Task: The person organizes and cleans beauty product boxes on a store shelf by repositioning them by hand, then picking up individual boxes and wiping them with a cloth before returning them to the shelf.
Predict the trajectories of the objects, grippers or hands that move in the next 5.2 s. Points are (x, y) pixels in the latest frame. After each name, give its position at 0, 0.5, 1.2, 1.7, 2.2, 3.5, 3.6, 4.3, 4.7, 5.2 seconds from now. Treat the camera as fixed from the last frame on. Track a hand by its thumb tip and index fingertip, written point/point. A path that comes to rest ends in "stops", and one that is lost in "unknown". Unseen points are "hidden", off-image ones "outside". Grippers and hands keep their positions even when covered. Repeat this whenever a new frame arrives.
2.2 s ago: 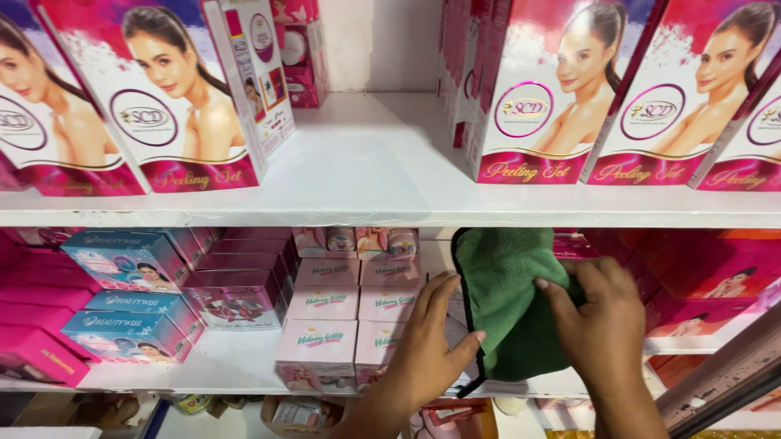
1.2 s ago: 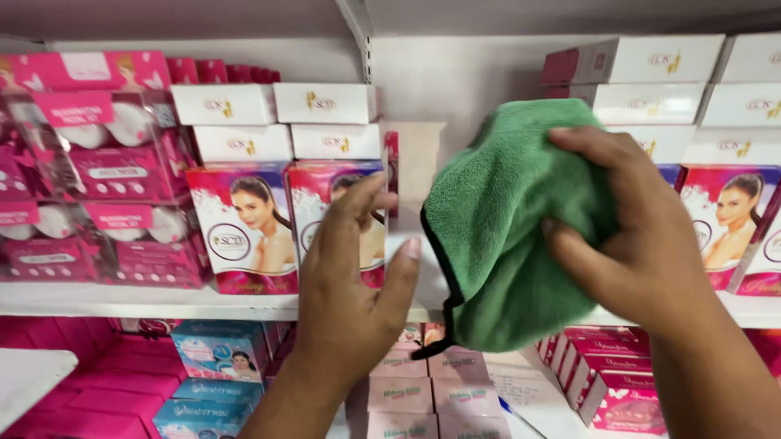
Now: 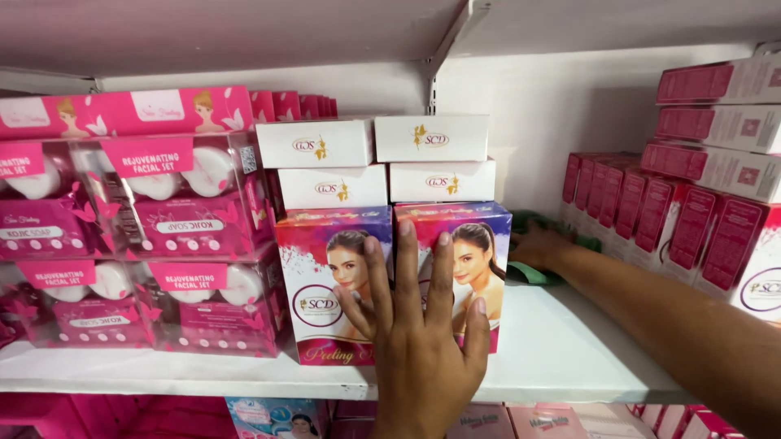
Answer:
green and gray cleaning cloth: (537, 250) (584, 340) (633, 381) (635, 382) (618, 381) (776, 320) (778, 325) (667, 360) (757, 321) outside
turquoise Skin Renew Set pouch: hidden hidden outside outside outside (631, 281) (630, 282) (561, 282) (606, 299) (701, 271)
left hand: (477, 306)/(444, 238) (485, 305)/(455, 236) outside outside outside (690, 414)/(574, 303) (683, 407)/(573, 301) (568, 367)/(526, 306) (596, 392)/(540, 303) (643, 326)/(572, 253)
right hand: (495, 263)/(503, 232) (527, 349)/(511, 292) outside/(582, 385) (624, 433)/(593, 365) (600, 414)/(574, 346) (697, 349)/(727, 252) (700, 357)/(732, 255) (573, 433)/(603, 329) (671, 335)/(709, 240) outside

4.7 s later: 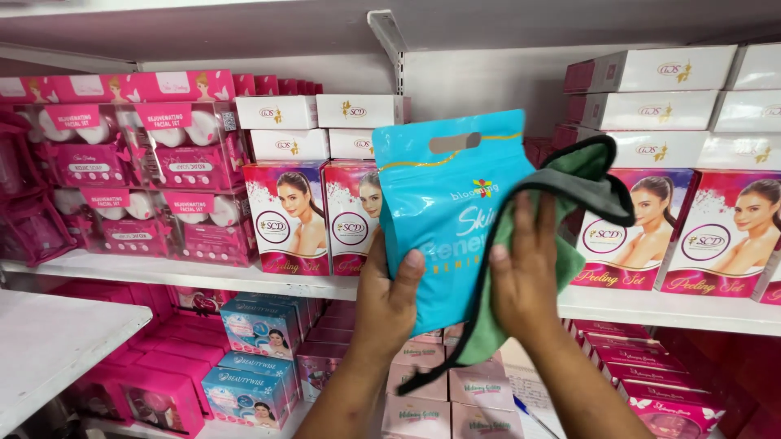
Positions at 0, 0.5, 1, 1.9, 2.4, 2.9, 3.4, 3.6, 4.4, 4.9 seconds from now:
green and gray cleaning cloth: (543, 238) (569, 313) (535, 264) (510, 330) (648, 258) (592, 262) (597, 261) (601, 261) (603, 265) (610, 268)
turquoise Skin Renew Set pouch: (454, 219) (543, 212) (482, 226) (499, 227) (553, 216) (543, 174) (534, 154) (520, 154) (527, 150) (582, 126)
left hand: (419, 254)/(418, 220) (461, 230)/(447, 196) (477, 305)/(480, 256) (446, 261)/(445, 211) (521, 285)/(528, 195) (529, 235)/(562, 162) (510, 195)/(537, 161) (493, 194)/(492, 179) (511, 230)/(492, 210) (547, 209)/(545, 184)
right hand: (495, 245)/(527, 191) (557, 270)/(610, 218) (478, 349)/(481, 300) (490, 302)/(523, 260) (608, 277)/(677, 269) (558, 295)/(580, 259) (553, 298)/(574, 258) (550, 300)/(569, 253) (551, 298)/(566, 251) (569, 291)/(581, 236)

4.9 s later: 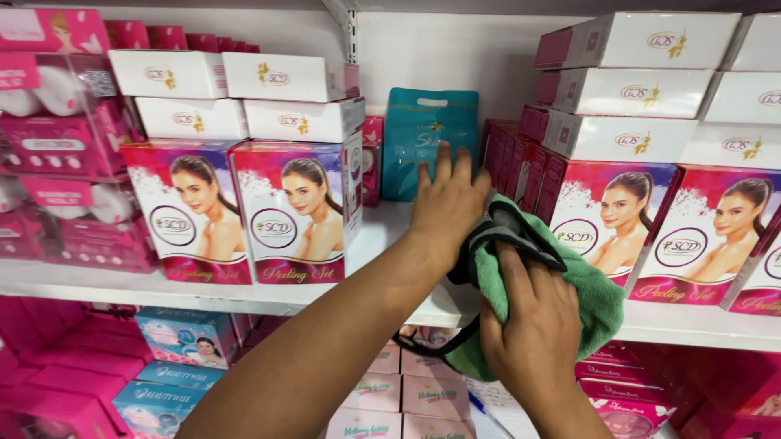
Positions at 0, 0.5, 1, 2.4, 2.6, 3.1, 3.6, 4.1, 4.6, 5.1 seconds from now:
green and gray cleaning cloth: (531, 274) (483, 267) (514, 59) (445, 22) (437, 45) (452, 278) (452, 260) (457, 240) (451, 217) (424, 296)
turquoise Skin Renew Set pouch: hidden hidden outside outside outside (396, 144) (404, 224) (396, 227) (396, 225) (421, 205)
left hand: (482, 204)/(481, 176) (450, 161)/(449, 114) outside unknown
right hand: (490, 298)/(503, 239) (488, 244)/(514, 181) outside outside outside (474, 205)/(472, 146) (490, 259)/(553, 217) (437, 224)/(468, 186) (423, 192)/(435, 155) (368, 296)/(463, 237)

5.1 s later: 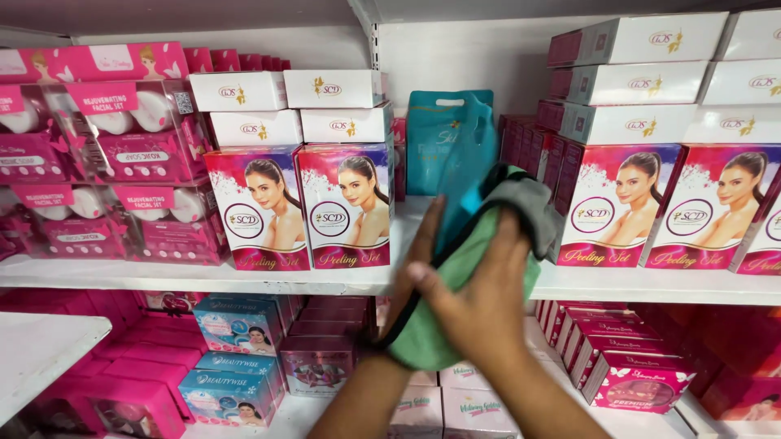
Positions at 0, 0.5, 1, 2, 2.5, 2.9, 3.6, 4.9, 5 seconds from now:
green and gray cleaning cloth: (470, 268) (611, 286) (597, 218) (501, 277) (538, 314) (553, 283) (531, 251) stops
turquoise Skin Renew Set pouch: (461, 189) (548, 238) (459, 200) (453, 203) (512, 205) (519, 196) (543, 140) (526, 127) (407, 109)
left hand: (452, 252)/(443, 208) (451, 244)/(418, 190) (443, 251)/(399, 198) (453, 259)/(411, 207) (512, 268)/(478, 200) (504, 280)/(487, 235) (500, 221)/(500, 208) (508, 204)/(506, 201) (507, 202)/(505, 198)
right hand: (419, 271)/(501, 214) (573, 213)/(601, 178) (585, 227)/(612, 194) (462, 301)/(474, 257) (539, 262)/(548, 221) (526, 251)/(587, 198) (498, 225)/(503, 184) (507, 236)/(506, 189) (511, 237)/(507, 192)

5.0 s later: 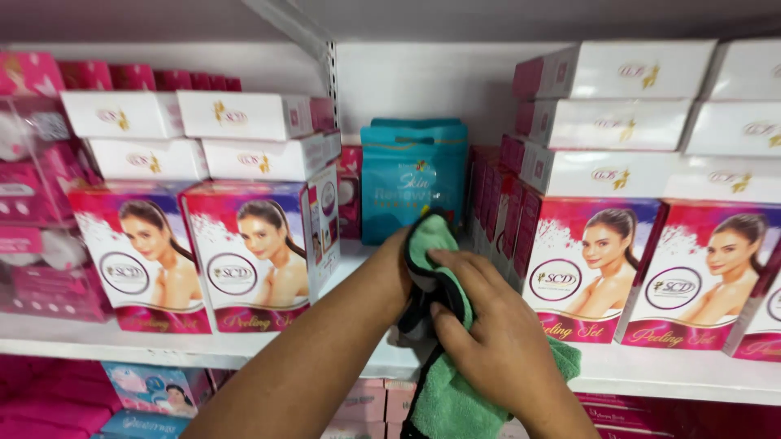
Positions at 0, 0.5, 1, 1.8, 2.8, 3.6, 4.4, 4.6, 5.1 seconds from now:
green and gray cleaning cloth: (464, 335) (439, 264) outside outside outside (285, 352) (344, 302) (352, 355) (341, 402)
turquoise Skin Renew Set pouch: hidden outside outside outside outside (298, 248) (292, 264) (291, 275) (336, 281)
left hand: (458, 251)/(457, 246) (406, 176)/(406, 149) outside outside (17, 91)/outside (284, 341)/(255, 256) (299, 335)/(247, 261) (281, 343)/(258, 254) (280, 384)/(304, 311)
right hand: (434, 315)/(435, 254) (453, 245)/(455, 179) outside outside unknown

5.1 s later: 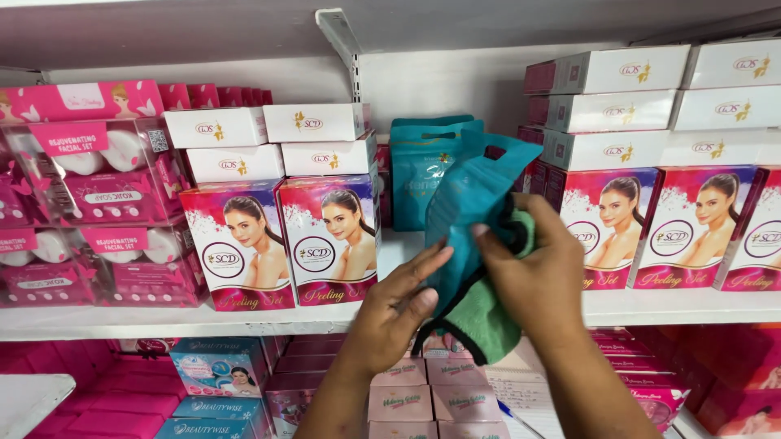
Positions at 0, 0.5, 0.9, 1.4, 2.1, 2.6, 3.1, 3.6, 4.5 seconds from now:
green and gray cleaning cloth: (486, 305) (609, 332) (573, 255) (485, 235) (466, 318) (525, 316) (618, 289) (521, 295) (420, 298)
turquoise Skin Renew Set pouch: (470, 226) (518, 262) (463, 229) (414, 224) (439, 204) (479, 222) (501, 230) (464, 254) (439, 209)
left hand: (439, 299)/(446, 250) (452, 310)/(448, 238) (453, 287)/(403, 253) (430, 269)/(400, 242) (391, 297)/(418, 265) (449, 259)/(420, 216) (473, 277)/(411, 233) (438, 295)/(402, 265) (412, 285)/(390, 237)
right hand: (477, 229)/(505, 205) (581, 260)/(595, 235) (576, 240)/(607, 212) (427, 232)/(436, 175) (406, 305)/(447, 231) (542, 248)/(554, 232) (652, 272)/(666, 274) (517, 235)/(532, 223) (395, 292)/(395, 222)

